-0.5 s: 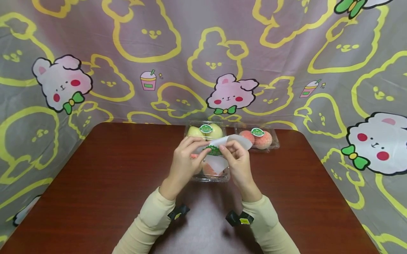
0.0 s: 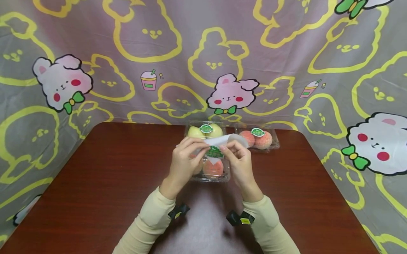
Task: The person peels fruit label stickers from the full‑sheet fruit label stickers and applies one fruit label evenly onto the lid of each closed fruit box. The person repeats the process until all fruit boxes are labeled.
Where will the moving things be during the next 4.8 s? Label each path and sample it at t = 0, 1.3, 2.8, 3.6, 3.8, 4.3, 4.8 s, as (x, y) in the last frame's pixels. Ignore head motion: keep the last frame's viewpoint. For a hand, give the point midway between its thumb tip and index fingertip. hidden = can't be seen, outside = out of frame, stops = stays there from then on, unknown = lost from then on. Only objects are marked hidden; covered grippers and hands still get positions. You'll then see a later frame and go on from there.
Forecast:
white sticker backing sheet: (223, 141) (217, 145) (229, 150) (248, 145) (254, 145) (259, 160) (260, 172)
green fruit label sticker: (214, 152) (218, 153) (212, 146) (202, 146) stops
left hand: (209, 147) (214, 153) (208, 149) (198, 144) stops
right hand: (222, 148) (228, 145) (243, 138) (263, 136) (272, 140) (284, 155) (287, 174)

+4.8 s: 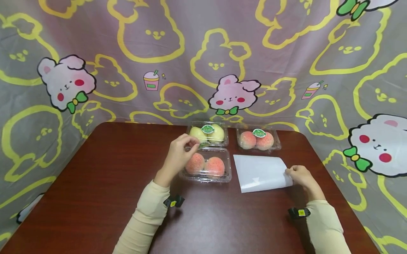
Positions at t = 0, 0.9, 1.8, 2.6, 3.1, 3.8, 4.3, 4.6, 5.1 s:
green fruit label sticker: (203, 145) (202, 146) (202, 147) (204, 147) (204, 148) (206, 155) (206, 159) stops
left hand: (198, 144) (197, 144) (198, 145) (199, 146) (199, 146) (202, 151) stops
right hand: (289, 175) (287, 171) (263, 162) (241, 158) (233, 159) (229, 161) stops

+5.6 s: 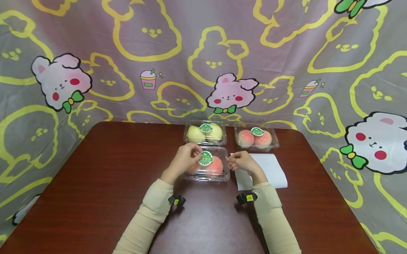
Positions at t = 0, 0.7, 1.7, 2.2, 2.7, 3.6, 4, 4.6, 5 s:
left hand: (201, 155) (201, 156) (201, 157) (200, 157) (201, 157) (201, 157) (200, 155) (204, 157) (212, 164)

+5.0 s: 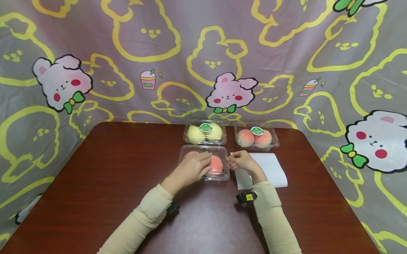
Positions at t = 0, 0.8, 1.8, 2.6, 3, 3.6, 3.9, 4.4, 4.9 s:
left hand: (212, 163) (208, 166) (204, 168) (194, 163) (187, 159) (175, 155) (176, 158) (179, 161) (175, 161)

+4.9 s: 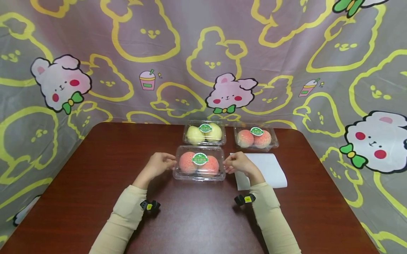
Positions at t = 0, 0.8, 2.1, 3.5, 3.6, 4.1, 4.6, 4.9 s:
green fruit label sticker: (200, 159) (188, 159) (173, 158) (151, 151) (151, 151) (151, 151) (153, 147) (153, 145)
clear plastic box of peaches: (199, 164) (187, 163) (173, 162) (152, 156) (152, 156) (152, 156) (153, 152) (154, 150)
left hand: (175, 161) (163, 163) (150, 164) (126, 157) (126, 159) (125, 162) (127, 158) (128, 156)
right hand: (224, 165) (212, 165) (197, 168) (174, 160) (173, 162) (171, 172) (172, 167) (172, 169)

